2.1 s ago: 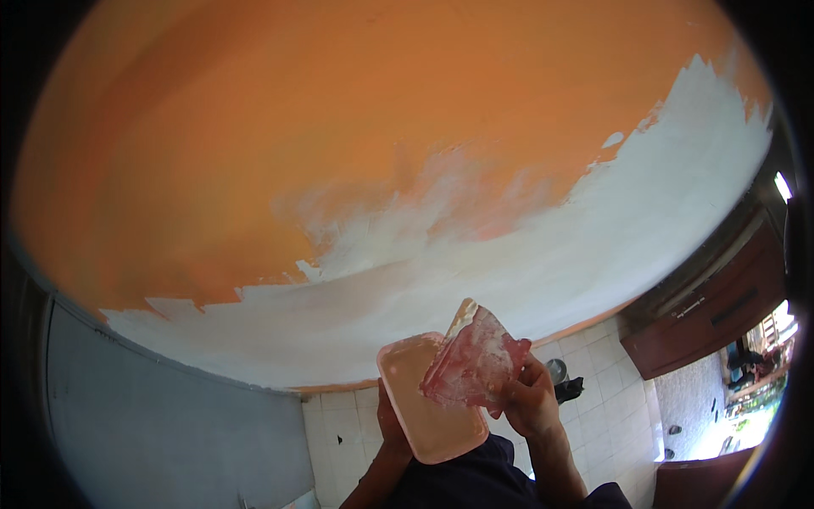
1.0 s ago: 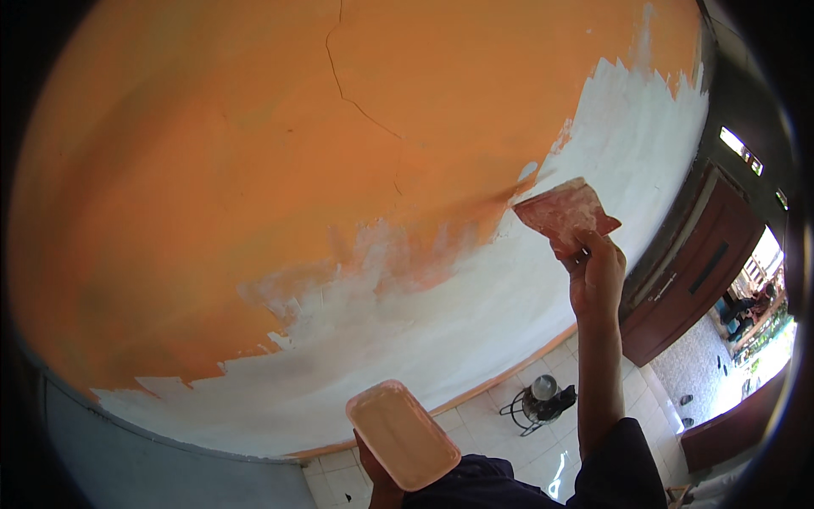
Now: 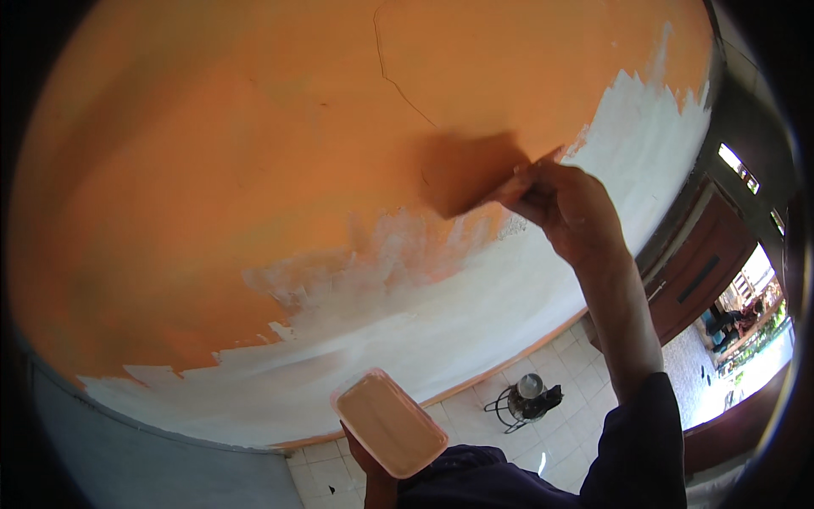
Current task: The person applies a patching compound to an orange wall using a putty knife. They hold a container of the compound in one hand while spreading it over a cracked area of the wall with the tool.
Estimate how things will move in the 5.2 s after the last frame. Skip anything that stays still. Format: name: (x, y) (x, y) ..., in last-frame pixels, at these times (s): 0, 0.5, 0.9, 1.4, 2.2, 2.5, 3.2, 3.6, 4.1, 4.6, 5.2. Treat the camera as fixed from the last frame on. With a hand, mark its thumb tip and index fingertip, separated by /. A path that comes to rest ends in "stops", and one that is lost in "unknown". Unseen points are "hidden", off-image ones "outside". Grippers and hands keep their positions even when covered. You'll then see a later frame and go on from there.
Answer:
red plastic putty scraper: (509, 186) (547, 242) (529, 248) (532, 200) (532, 262) (502, 225) (595, 232) (518, 226) (398, 242) (548, 257) (482, 252)
pink rectangular tub of compound: (389, 424) (388, 426) (387, 430) (388, 427) (384, 435) (384, 434) (385, 432) (377, 438) (380, 436) (383, 442) (377, 437)
left hand: (344, 421)/(363, 397) (344, 425)/(363, 405) (343, 428)/(361, 408) (346, 424)/(364, 404) (342, 432)/(359, 414) (340, 431)/(358, 412) (344, 430)/(364, 410) (334, 437)/(353, 415) (339, 429)/(364, 408) (339, 437)/(360, 414) (337, 440)/(354, 419)
right hand: (528, 171)/(516, 177) (573, 251)/(559, 244) (542, 245)/(528, 248) (552, 186)/(540, 190) (545, 265)/(534, 263) (519, 192)/(513, 193) (604, 256)/(601, 241) (503, 252)/(511, 233) (390, 297)/(399, 263) (556, 278)/(554, 266) (483, 279)/(478, 269)

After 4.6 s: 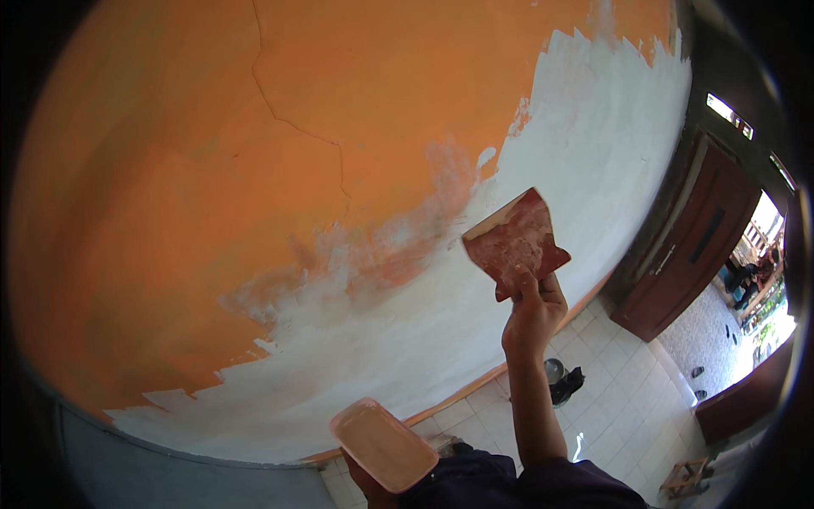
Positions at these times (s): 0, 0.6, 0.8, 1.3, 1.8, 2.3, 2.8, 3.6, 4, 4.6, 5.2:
red plastic putty scraper: (515, 243) (455, 248) (458, 271) (523, 244) (469, 287) (499, 232) (475, 332) (476, 330) (500, 248) (478, 331) (463, 274)
right hand: (526, 264)/(524, 252) (460, 274)/(452, 266) (468, 292)/(459, 285) (524, 268)/(528, 255) (475, 310)/(467, 299) (503, 262)/(502, 246) (485, 346)/(480, 341) (490, 346)/(485, 341) (508, 279)/(502, 266) (492, 342)/(485, 335) (475, 300)/(467, 293)

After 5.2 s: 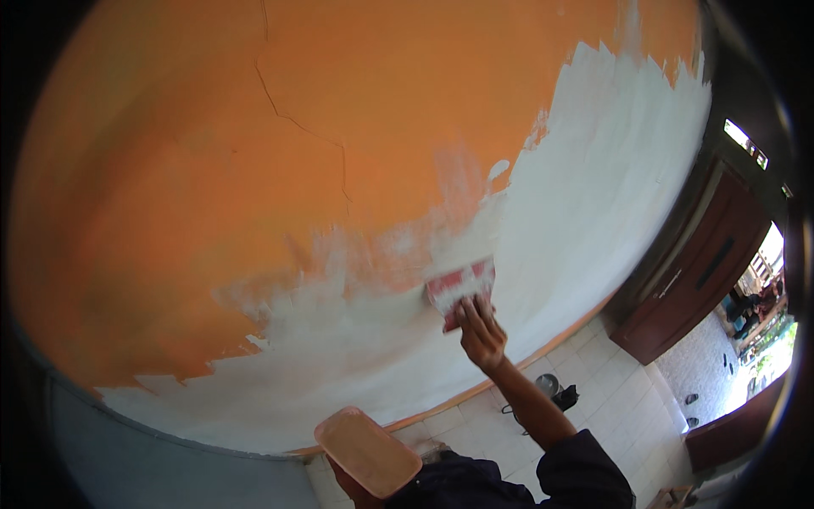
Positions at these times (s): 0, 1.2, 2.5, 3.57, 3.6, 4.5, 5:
red plastic putty scraper: (459, 288) (434, 297) (461, 300) (489, 278) (482, 273) (440, 285) (468, 322)
left hand: (327, 450)/(342, 428) (326, 454)/(342, 435) (311, 456)/(330, 431) (321, 453)/(338, 433) (321, 453)/(339, 433) (320, 457)/(334, 437) (316, 458)/(334, 436)
right hand: (469, 315)/(462, 307) (435, 327)/(433, 319) (447, 330)/(452, 321) (475, 307)/(480, 296) (472, 299)/(476, 287) (446, 311)/(436, 300) (466, 347)/(468, 336)

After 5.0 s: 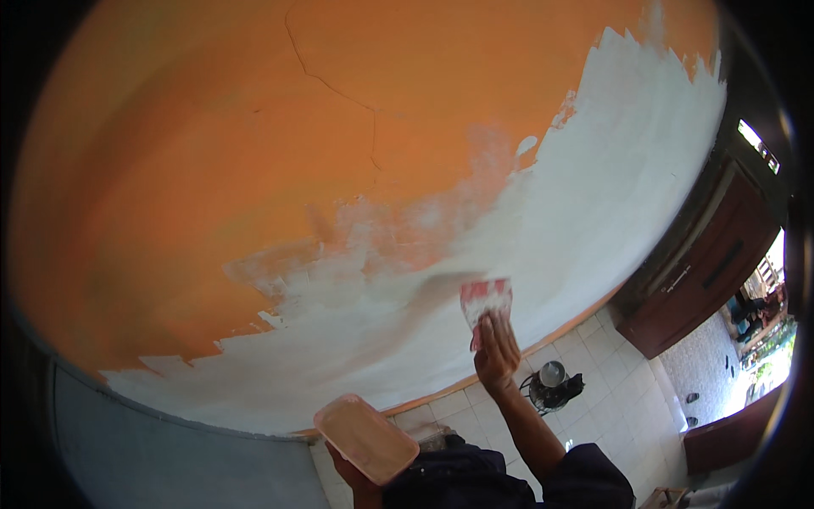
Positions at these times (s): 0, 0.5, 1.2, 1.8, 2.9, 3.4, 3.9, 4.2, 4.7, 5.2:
red plastic putty scraper: (486, 304) (442, 300) (470, 249) (430, 261) (460, 360) (462, 378) (489, 363) (541, 305) (487, 296) (524, 256)
pink rectangular tub of compound: (366, 439) (368, 437) (369, 433) (363, 438) (373, 436) (377, 434) (385, 425) (388, 428) (381, 427) (382, 432)
left hand: (326, 441)/(345, 418) (330, 437)/(347, 416) (329, 435)/(346, 415) (324, 442)/(342, 421) (329, 437)/(352, 416) (333, 432)/(356, 412) (340, 424)/(362, 405) (342, 424)/(369, 404) (340, 424)/(364, 405) (340, 428)/(362, 410)
right hand: (483, 330)/(485, 318) (442, 321)/(434, 309) (469, 280)/(469, 265) (439, 294)/(430, 278) (482, 377)/(472, 369) (488, 387)/(476, 387) (505, 375)/(496, 371) (535, 328)/(541, 314) (478, 316)/(483, 297) (514, 286)/(518, 265)

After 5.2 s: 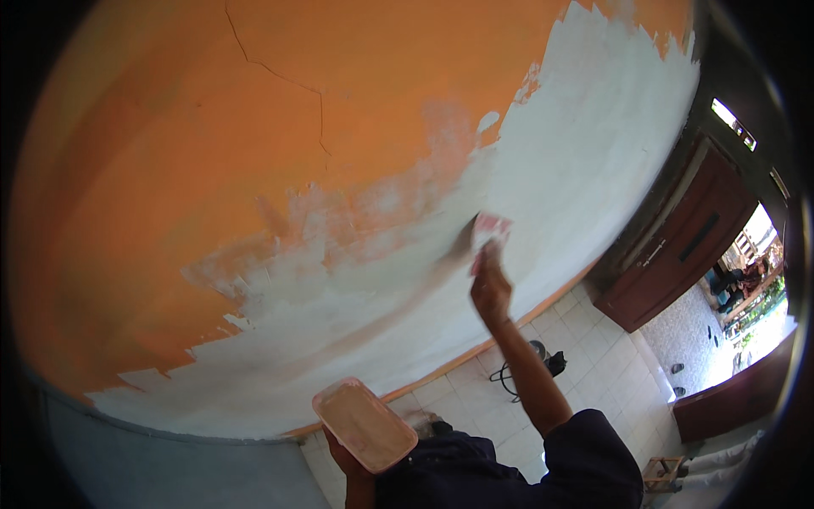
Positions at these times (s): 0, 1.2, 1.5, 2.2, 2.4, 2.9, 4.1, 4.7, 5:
red plastic putty scraper: (490, 235) (440, 378) (412, 410) (356, 443) (344, 439) (337, 436) (379, 419) (362, 427) (339, 441)
pink rectangular tub of compound: (365, 425) (385, 420) (386, 428) hidden hidden hidden (376, 427) (381, 428) hidden
left hand: (323, 425)/(342, 404) (328, 420)/(354, 392) (327, 426)/(356, 397) unknown
right hand: (482, 266)/(485, 245) (464, 388)/(458, 384) (432, 410)/(431, 391) (377, 452)/(374, 434) (365, 449)/(359, 431) (354, 441)/(349, 426) (409, 418)/(402, 411) (378, 424)/(377, 413) (356, 440)/(359, 433)

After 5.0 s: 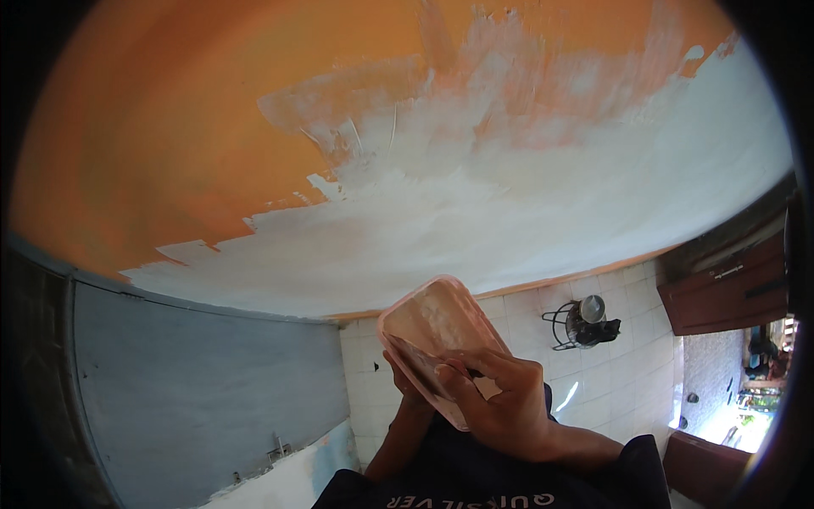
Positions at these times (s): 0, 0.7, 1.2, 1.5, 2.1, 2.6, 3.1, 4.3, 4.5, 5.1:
red plastic putty scraper: (424, 366) (416, 373) (406, 354) (435, 361) (414, 357) (462, 351) (476, 341) (467, 346) (463, 342) (450, 342)
pink rectangular tub of compound: hidden hidden hidden hidden hidden (453, 357) (460, 358) (471, 360) (471, 359) (463, 355)
right hand: (447, 372)/(451, 361) (422, 374)/(440, 372) (409, 361)/(422, 352) (450, 380)/(458, 352) (403, 365)/(409, 338) (477, 354)/(489, 333) (503, 330)/(501, 318) (471, 346)/(487, 332) (467, 336)/(479, 323) (446, 340)/(458, 323)

